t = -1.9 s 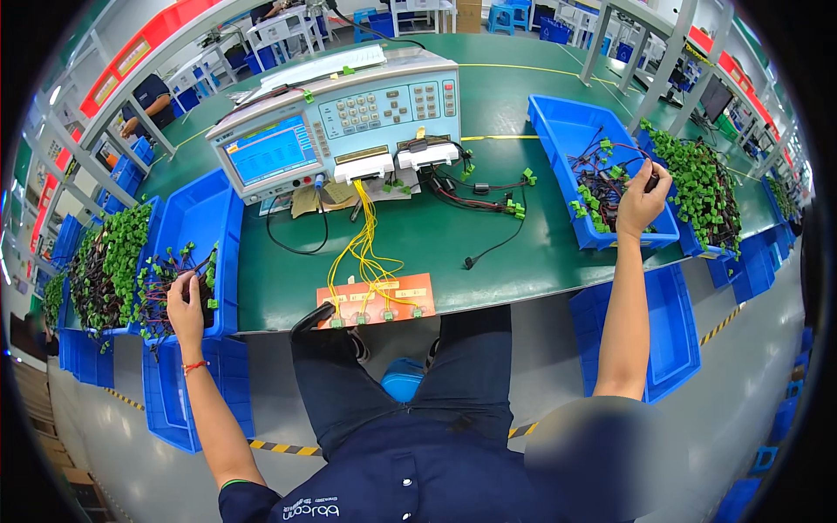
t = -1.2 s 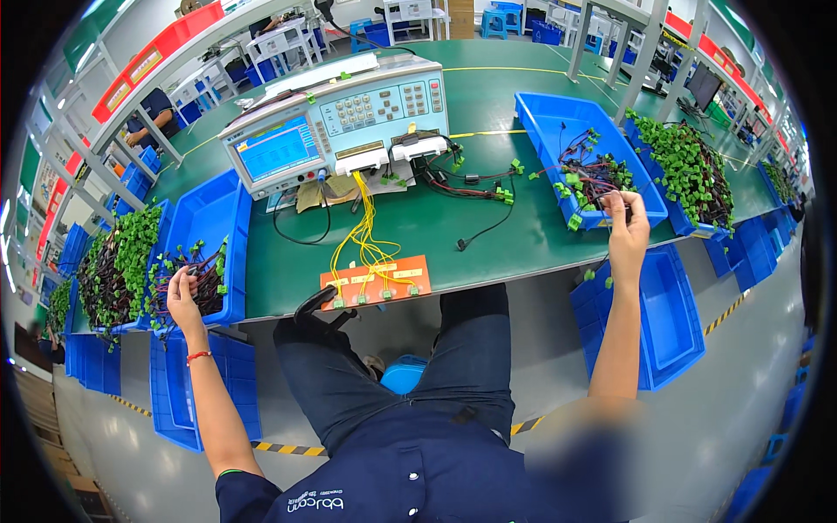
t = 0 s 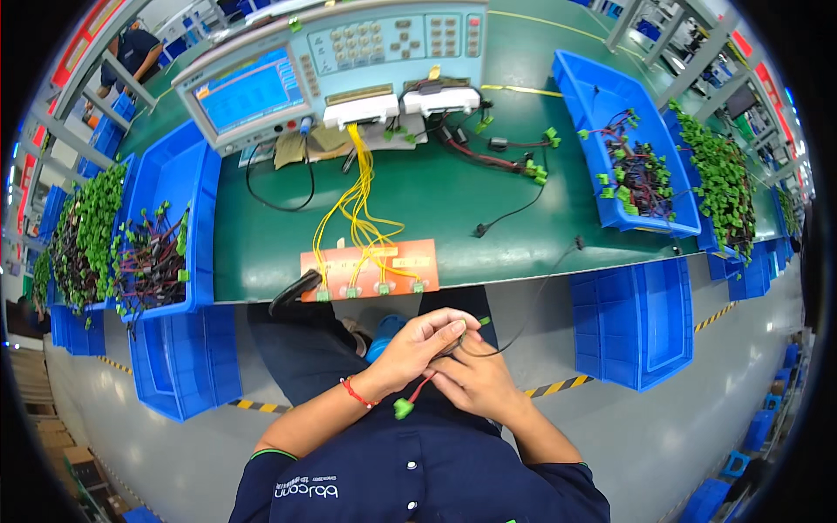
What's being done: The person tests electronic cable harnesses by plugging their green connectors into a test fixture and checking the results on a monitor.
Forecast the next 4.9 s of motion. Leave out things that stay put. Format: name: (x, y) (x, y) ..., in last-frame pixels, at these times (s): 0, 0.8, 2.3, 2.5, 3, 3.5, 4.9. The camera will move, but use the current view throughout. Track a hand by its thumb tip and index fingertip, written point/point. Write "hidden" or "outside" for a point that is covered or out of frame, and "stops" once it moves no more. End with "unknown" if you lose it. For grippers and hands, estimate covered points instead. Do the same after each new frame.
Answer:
cable harness with green connectors: (442, 360) (352, 345) (356, 344) (357, 350) (356, 335) (357, 330) (364, 357)
left hand: (463, 324)/(479, 326) (318, 341)/(335, 354) (339, 310)/(347, 337) (338, 310)/(342, 337) (339, 305)/(357, 323) (343, 330)/(348, 315) (380, 374)/(382, 365)
right hand: (434, 375)/(434, 363) (365, 332)/(354, 331) (363, 359)/(358, 345) (366, 367)/(363, 360) (372, 372)/(365, 362) (399, 351)/(392, 354) (417, 329)/(402, 323)

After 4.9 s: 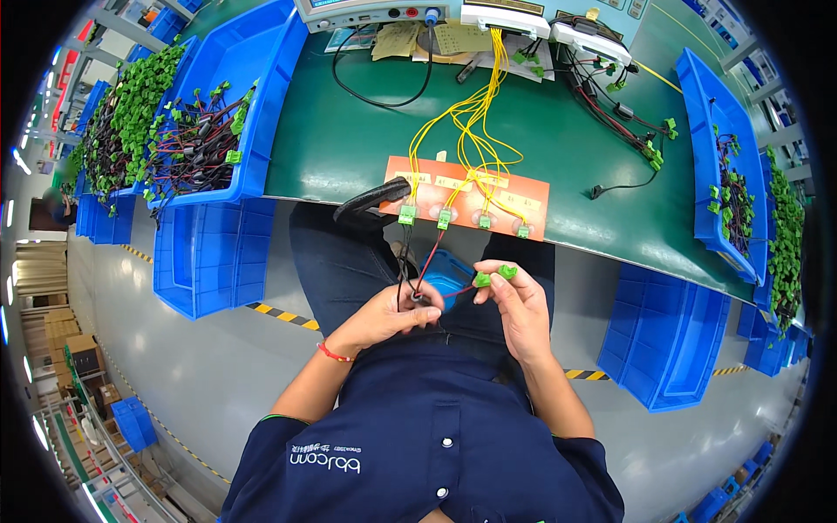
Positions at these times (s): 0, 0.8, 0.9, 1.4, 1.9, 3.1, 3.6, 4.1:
cable harness with green connectors: (425, 293) (437, 259) (438, 259) (442, 260) (447, 265) (447, 266) (443, 261) (443, 261)
left hand: (437, 316)/(439, 306) (466, 296)/(462, 282) (459, 294)/(455, 280) (452, 282)/(452, 261) (463, 313)/(487, 293) (440, 286)/(432, 276) (433, 258)/(430, 261) (429, 259)/(434, 242)
right hand: (496, 278)/(479, 266) (473, 245)/(467, 273) (475, 245)/(474, 275) (485, 237)/(461, 246) (484, 308)/(470, 291) (447, 291)/(459, 244) (455, 314)/(443, 301) (525, 307)/(490, 310)

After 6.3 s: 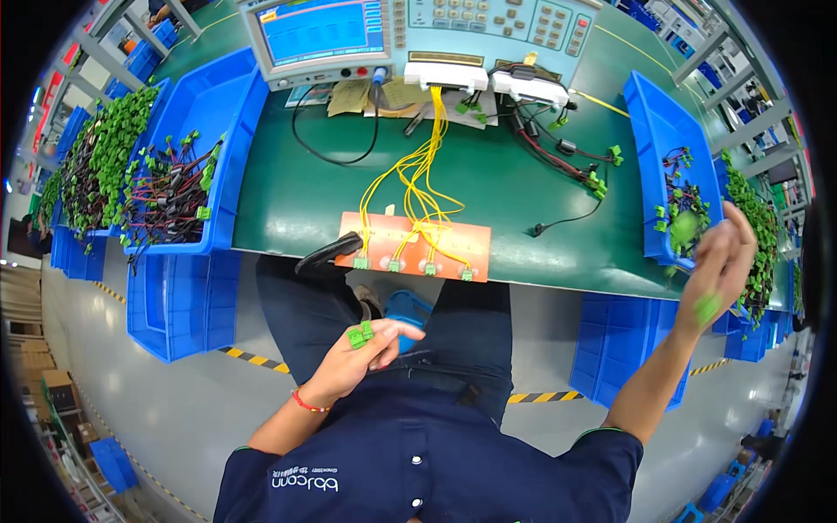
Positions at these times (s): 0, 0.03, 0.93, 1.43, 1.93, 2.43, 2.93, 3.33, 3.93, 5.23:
cable harness with green connectors: (364, 336) (363, 335) (355, 327) (321, 318) (328, 316) (332, 291) (355, 310) (362, 337) (375, 356) (348, 340)
cable harness with green connectors: (698, 259) (665, 279) (403, 344) (416, 318) (380, 323) (375, 305) (386, 299) (400, 330) (394, 318) (393, 308)
left hand: (393, 326)/(418, 335) (395, 326)/(420, 333) (383, 310)/(407, 299) (344, 302)/(362, 297) (358, 302)/(360, 308) (368, 282)/(364, 293) (379, 309)/(390, 291) (397, 352)/(408, 345) (412, 349)/(419, 326) (380, 324)/(395, 334)
right hand: (718, 230)/(717, 208) (694, 233)/(692, 208) (396, 363)/(399, 353) (490, 305)/(474, 306) (403, 290)/(389, 301) (403, 276)/(386, 294) (425, 311)/(406, 319) (479, 289)/(458, 288) (406, 351)/(401, 348) (432, 292)/(410, 304)

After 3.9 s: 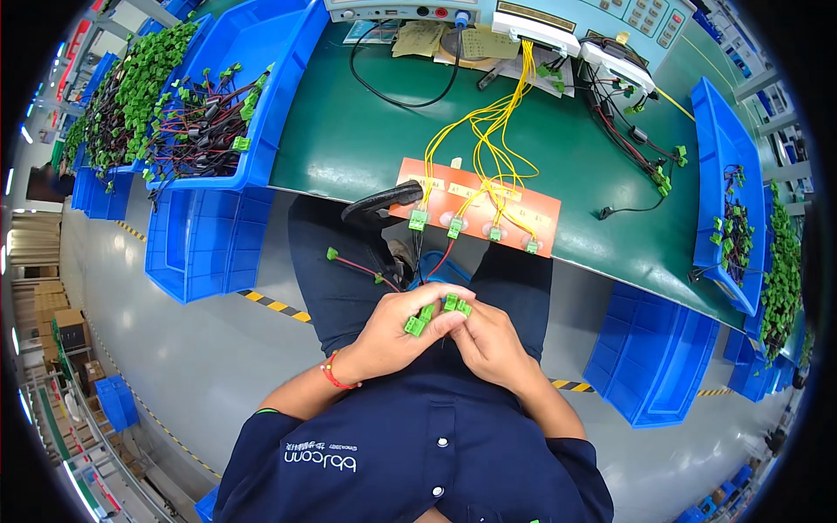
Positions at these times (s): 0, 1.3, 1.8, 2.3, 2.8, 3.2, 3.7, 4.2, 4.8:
cable harness with green connectors: (417, 322) (388, 300) (387, 306) (384, 304) (397, 312) (398, 310) (406, 316) (433, 324) (397, 302)
left hand: (459, 318)/(468, 294) (427, 286)/(439, 299) (429, 293)/(446, 294) (423, 291)/(442, 297) (435, 300)/(445, 315) (436, 296)/(448, 311) (446, 302)/(460, 307) (473, 315)/(484, 301) (422, 291)/(422, 287)
right hand: (449, 319)/(444, 315) (486, 260)/(460, 269) (491, 256)/(463, 267) (494, 264)/(462, 270) (499, 263)/(469, 271) (493, 263)/(462, 266) (497, 259)/(480, 252) (518, 278)/(496, 268) (526, 273)/(505, 263)

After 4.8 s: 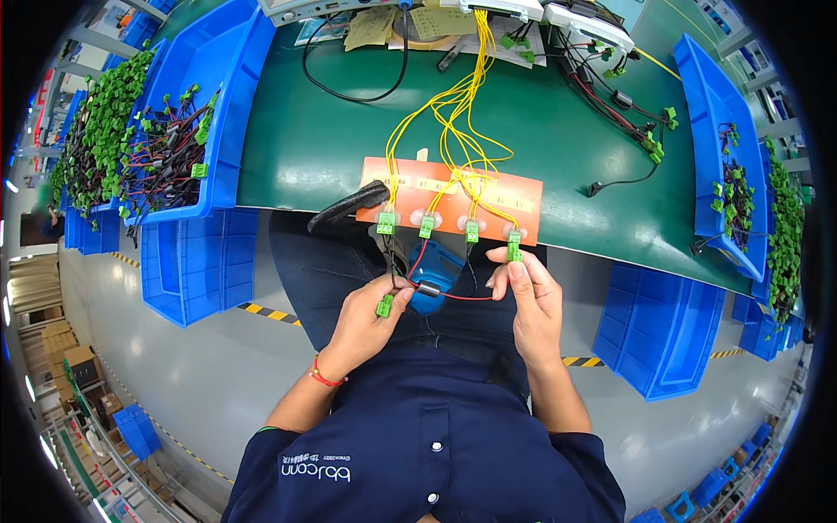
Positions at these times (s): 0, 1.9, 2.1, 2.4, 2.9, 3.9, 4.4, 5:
cable harness with green connectors: (385, 306) (405, 324) (399, 330) (403, 337) (406, 335) (399, 329) (382, 306) (354, 274)
cable harness with green connectors: (430, 288) (429, 282) (429, 283) (429, 282) (430, 283) (433, 270) stops
left hand: (408, 291)/(409, 287) (440, 321)/(446, 322) (433, 325)/(441, 328) (440, 339)/(451, 338) (443, 335)/(454, 335) (444, 333)/(459, 334) (421, 304)/(435, 296) (383, 247)/(403, 241)

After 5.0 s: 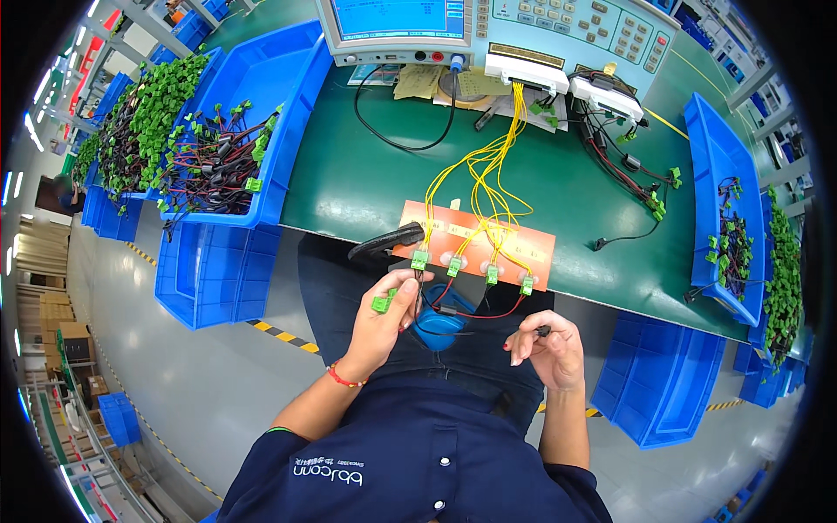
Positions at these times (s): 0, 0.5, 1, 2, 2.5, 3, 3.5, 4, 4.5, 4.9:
cable harness with green connectors: (382, 302) (388, 290) (369, 293) (391, 283) (394, 282) (408, 284) (391, 292) (449, 313) (461, 300) (420, 333)
cable harness with green connectors: (450, 309) (452, 303) (450, 306) (447, 305) (449, 305) (455, 301) (450, 303) (473, 299) (481, 298) (459, 313)
left hand: (411, 281)/(429, 278) (419, 271)/(429, 274) (399, 286)/(403, 270) (419, 272)/(431, 281) (424, 276)/(433, 280) (453, 283)/(454, 274) (425, 284)/(427, 279) (477, 305)/(485, 290) (491, 288)/(503, 299) (450, 320)/(461, 330)
right hand: (558, 336)/(523, 324) (531, 337)/(513, 332) (541, 338)/(523, 332) (531, 339)/(512, 334) (523, 338)/(507, 332) (523, 334)/(507, 333) (533, 330)/(517, 327) (528, 304)/(514, 298) (528, 302)/(518, 303) (497, 313)/(493, 318)

